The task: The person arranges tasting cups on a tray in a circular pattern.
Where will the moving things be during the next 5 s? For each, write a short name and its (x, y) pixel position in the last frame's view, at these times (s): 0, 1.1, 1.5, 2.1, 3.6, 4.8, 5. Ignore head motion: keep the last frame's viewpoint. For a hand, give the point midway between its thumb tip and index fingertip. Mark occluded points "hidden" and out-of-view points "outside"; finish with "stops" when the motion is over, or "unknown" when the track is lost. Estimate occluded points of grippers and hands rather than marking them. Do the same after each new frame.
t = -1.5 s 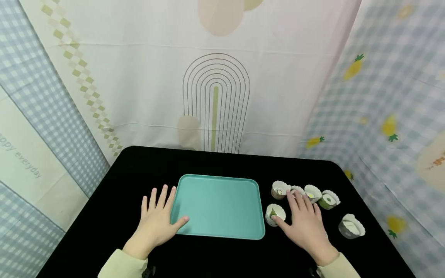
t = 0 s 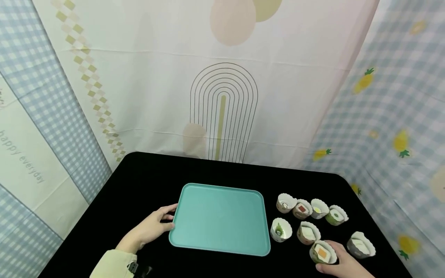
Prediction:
green paper cup with orange-topped sample: (323, 253) (324, 250) (331, 245) (267, 207) (224, 192) stops
right hand: (323, 251) (322, 248) (325, 242) (262, 207) (225, 195) (231, 199) (246, 204)

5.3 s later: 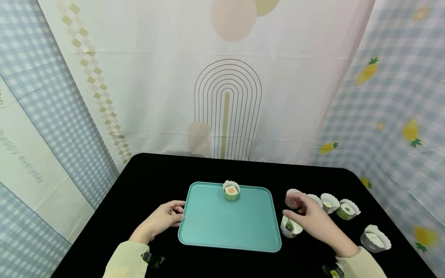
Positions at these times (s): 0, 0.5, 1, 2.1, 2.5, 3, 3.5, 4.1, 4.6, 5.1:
brown paper cup with white sample: (321, 227) (321, 227) (319, 228) (324, 224) (318, 209) (288, 199) (257, 200) (246, 203) (246, 202) (247, 199)
right hand: (286, 203) (319, 210) (319, 228) (321, 224) (316, 208) (284, 199) (253, 201) (245, 206) (247, 202) (249, 200)

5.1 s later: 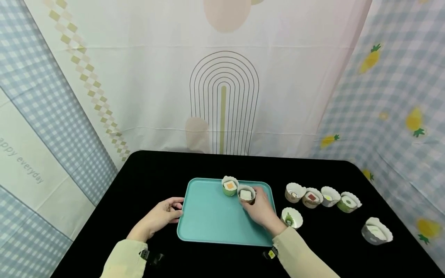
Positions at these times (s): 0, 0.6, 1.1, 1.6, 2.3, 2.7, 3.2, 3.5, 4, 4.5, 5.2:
white paper cup with green garnish: (292, 219) (292, 219) (292, 219) (292, 219) (291, 220) (291, 220) (291, 221) (294, 218) (289, 210) (267, 209) (256, 211)
right hand: (248, 196) (248, 196) (255, 193) (289, 194) (292, 218) (291, 219) (289, 224) (291, 220) (285, 211) (265, 210) (256, 214)

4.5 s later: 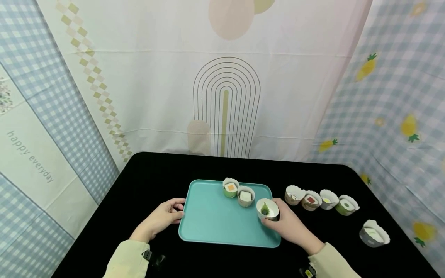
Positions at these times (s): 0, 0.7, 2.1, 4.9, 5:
white paper cup with green garnish: (267, 210) (256, 212) stops
right hand: (265, 211) (256, 215) (264, 207) (363, 227) (361, 230)

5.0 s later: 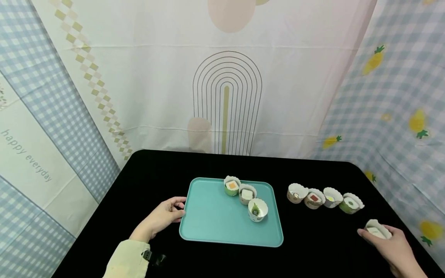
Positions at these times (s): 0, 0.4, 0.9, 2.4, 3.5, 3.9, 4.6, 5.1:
gray paper cup with white sample: (377, 231) (373, 232) (358, 224) (267, 229) (257, 227) (253, 225) stops
right hand: (365, 229) (365, 234) (351, 221) (263, 230) (262, 229) (259, 228) (260, 227) (285, 209)

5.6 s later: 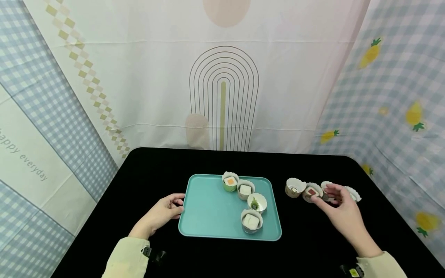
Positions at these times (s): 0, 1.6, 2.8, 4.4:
right hand: (321, 190) (358, 199) (345, 197) unknown

